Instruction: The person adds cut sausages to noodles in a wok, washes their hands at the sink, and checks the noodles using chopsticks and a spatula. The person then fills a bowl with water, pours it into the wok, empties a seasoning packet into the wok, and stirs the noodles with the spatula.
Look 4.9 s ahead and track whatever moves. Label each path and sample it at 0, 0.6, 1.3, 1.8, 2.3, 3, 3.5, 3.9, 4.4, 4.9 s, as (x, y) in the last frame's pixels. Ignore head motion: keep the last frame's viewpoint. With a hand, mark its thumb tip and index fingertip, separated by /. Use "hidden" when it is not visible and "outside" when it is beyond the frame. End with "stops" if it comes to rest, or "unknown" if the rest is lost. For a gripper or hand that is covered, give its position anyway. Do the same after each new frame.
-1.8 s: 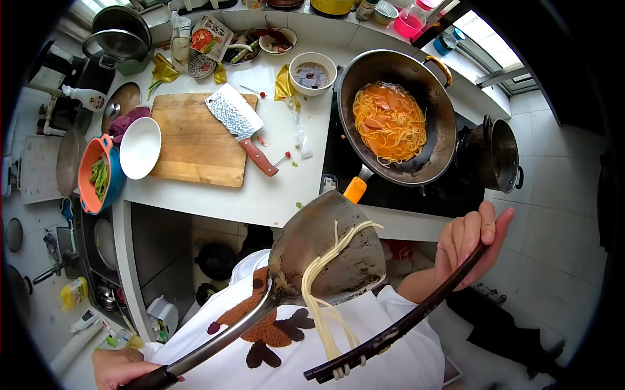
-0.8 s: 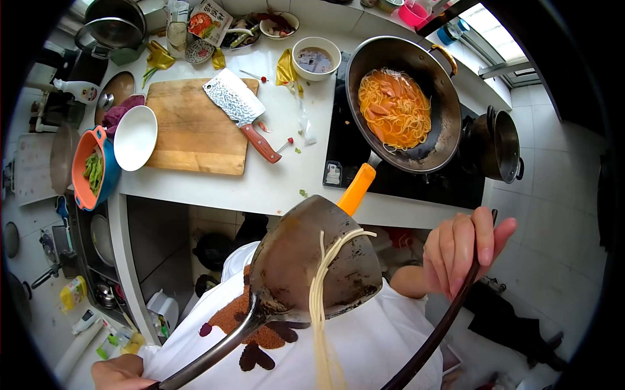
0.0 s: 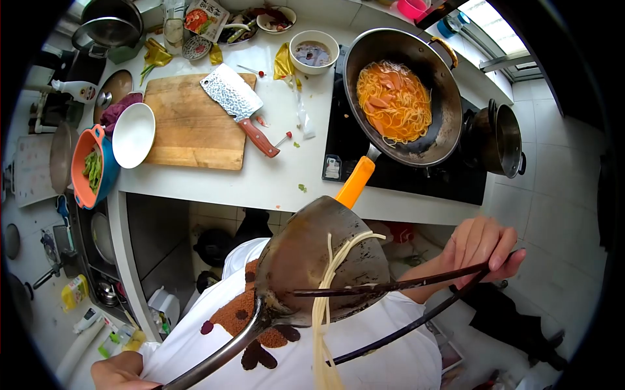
metal spatula with black handle: (278, 291) (289, 293) (338, 278) (354, 272) (336, 273) (340, 248) (427, 137) (404, 116) (389, 115) (377, 118)
pair of dark wooden chopsticks: (420, 297) (412, 337) (452, 319) (466, 305) (451, 303) (456, 241) (485, 144) (467, 133) (451, 135) (449, 104)
small bunch of pale noodle strands: (321, 297) (344, 315) (424, 291) (443, 277) (423, 273) (439, 229) (471, 119) hidden hidden hidden
left hand: outside/(163, 387) outside outside/(198, 389) outside outside (180, 382)/(205, 347) (360, 207)/(377, 171) (375, 185)/(374, 147) (360, 195)/(354, 146) (351, 203)/(343, 152)
right hand: (526, 246)/(495, 264) (532, 286)/(501, 292) (542, 272)/(523, 275) (549, 259)/(531, 263) (549, 255)/(530, 259) (540, 251)/(521, 248) (518, 162)/(499, 155) (478, 120)/(469, 128) (450, 126)/(451, 128) (443, 99)/(444, 99)

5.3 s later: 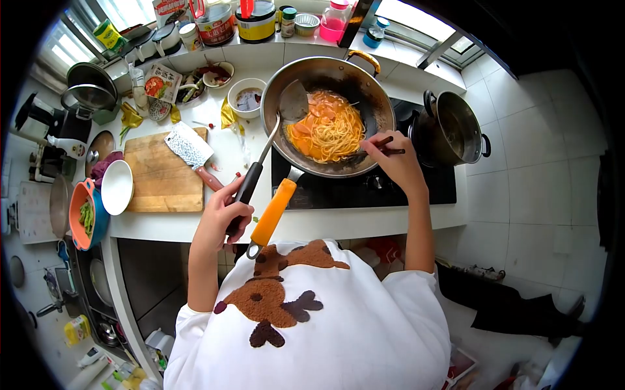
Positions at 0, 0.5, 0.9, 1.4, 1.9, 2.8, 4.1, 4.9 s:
metal spatula with black handle: (269, 144) (258, 145) (248, 146) (251, 150) (261, 152) (154, 183) (167, 173) (167, 173)
pair of dark wooden chopsticks: (379, 147) (354, 150) (335, 135) (379, 126) (385, 151) (160, 192) stops
large white bowl: (117, 187) (117, 187) (117, 187) (117, 187) (117, 187) (117, 187) (87, 245) (75, 301)
left hand: (249, 206)/(251, 180) (235, 207)/(244, 178) (226, 206)/(239, 189) (234, 211)/(242, 183) (234, 214)/(247, 186) (158, 233)/(142, 215) (89, 266)/(94, 258) (65, 299)/(65, 298)
right hand: (364, 143)/(370, 141) (352, 134)/(353, 139) (336, 123)/(337, 125) (373, 114)/(375, 121) (388, 138)/(384, 142) (164, 200)/(161, 192) (91, 230)/(93, 220) (74, 294)/(73, 287)

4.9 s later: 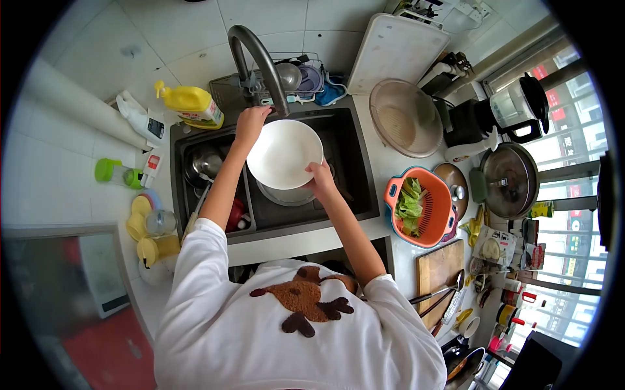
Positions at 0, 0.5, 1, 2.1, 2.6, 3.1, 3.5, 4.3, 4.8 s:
large white bowl: (285, 154) (289, 155) (288, 163) (286, 164) (285, 165) (306, 177) (399, 253) outside (460, 389)
metal faucet handle: (254, 103) (254, 106) (256, 108) (256, 108) (253, 108) (262, 101) (297, 138) hidden hidden
left hand: (270, 109)/(268, 106) (269, 115)/(268, 112) (270, 115)/(267, 115) (270, 115)/(268, 113) (269, 115)/(267, 112) (268, 113)/(267, 108) (372, 202)/(374, 200) (439, 361)/(438, 360) (438, 361)/(436, 362)
right hand: (307, 165)/(306, 148) (310, 166)/(309, 152) (307, 172)/(306, 161) (305, 176)/(304, 161) (303, 176)/(302, 161) (330, 194)/(328, 177) (412, 279)/(416, 259) outside outside/(453, 389)

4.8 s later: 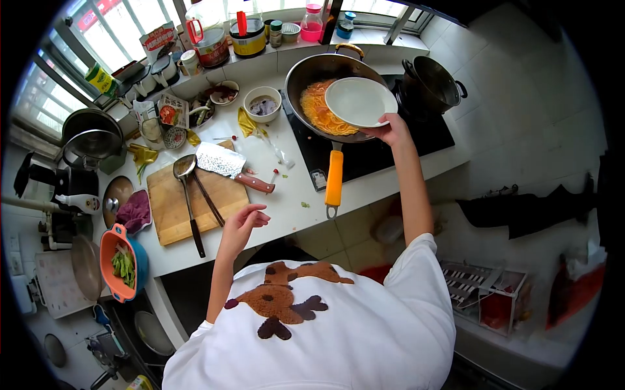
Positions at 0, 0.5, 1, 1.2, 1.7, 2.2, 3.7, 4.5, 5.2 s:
large white bowl: (360, 102) (356, 100) (370, 83) (372, 80) (358, 84) (198, 166) (159, 205) stops
printed seasoning packet: (173, 111) (173, 111) (173, 111) (173, 111) (173, 111) (173, 111) (247, 111) (301, 73) (304, 65)
left hand: (255, 209)/(265, 205) (256, 190)/(265, 186) (259, 191)/(268, 187) (261, 192)/(270, 188) (264, 207)/(272, 204) (168, 217)/(189, 207) (222, 129)/(223, 122) (315, 79)/(307, 69) (318, 69)/(309, 60)
right hand: (382, 117)/(374, 103) (376, 107)/(370, 98) (391, 88)/(394, 65) (395, 84)/(394, 59) (377, 97)/(375, 85) (214, 157)/(212, 152) (258, 141)/(245, 122) (342, 73)/(336, 56) (332, 75)/(327, 64)

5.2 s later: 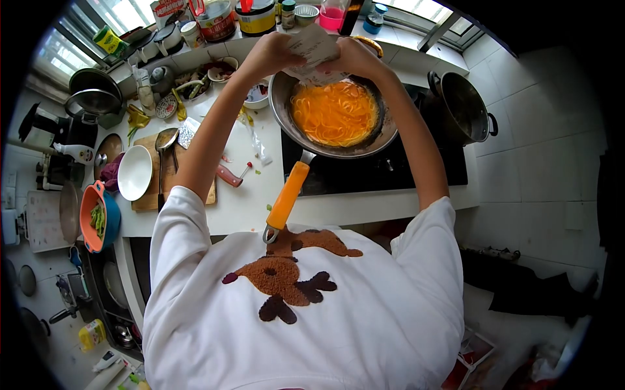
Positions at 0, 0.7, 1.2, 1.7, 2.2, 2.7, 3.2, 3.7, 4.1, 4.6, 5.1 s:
printed seasoning packet: (314, 54) (315, 53) (320, 53) (334, 51) (344, 36) (341, 43) (343, 45) (348, 44) stops
left hand: (303, 60)/(297, 48) (304, 58)/(301, 45) (311, 55)/(303, 44) (326, 53)/(316, 41) (330, 48)/(325, 40) (332, 55)/(326, 49) (335, 59)/(331, 50) (341, 62)/(333, 48) (342, 64)/(334, 48) (343, 65)/(335, 48) (342, 70)/(335, 46)
right hand: (323, 70)/(321, 56) (320, 66)/(320, 51) (320, 65)/(322, 50) (339, 61)/(344, 49) (353, 54)/(357, 45) (349, 63)/(353, 51) (351, 62)/(357, 51) (353, 63)/(358, 51) stops

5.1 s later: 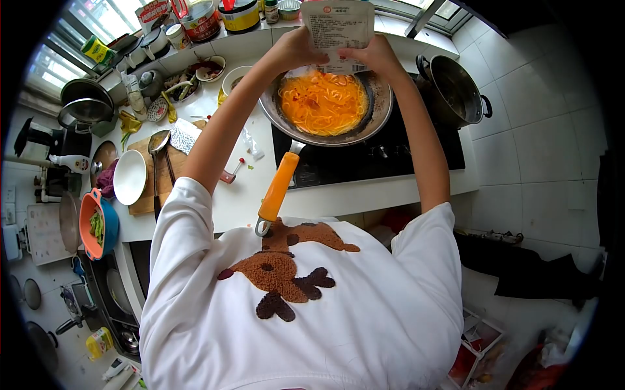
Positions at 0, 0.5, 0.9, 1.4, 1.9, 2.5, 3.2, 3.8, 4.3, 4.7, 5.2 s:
printed seasoning packet: (338, 35) (340, 34) (340, 35) (342, 35) (345, 35) (346, 35) (347, 41) (352, 42) (351, 42) (353, 41) (353, 33)
left hand: (326, 58)/(317, 35) (325, 59)/(319, 36) (329, 62)/(321, 40) (330, 64)/(325, 40) (326, 62)/(324, 37) (330, 63)/(330, 39) (332, 53)/(328, 42) (337, 57)/(332, 44) (336, 60)/(332, 45) (338, 57)/(331, 43) (342, 52)/(331, 37)
right hand: (339, 52)/(343, 40) (338, 52)/(344, 39) (339, 52)/(344, 41) (340, 52)/(344, 41) (342, 53)/(346, 42) (341, 51)/(345, 40) (357, 41)/(358, 41) (361, 50)/(362, 43) (360, 49)/(361, 42) (361, 47)/(362, 40) (355, 61)/(357, 47)

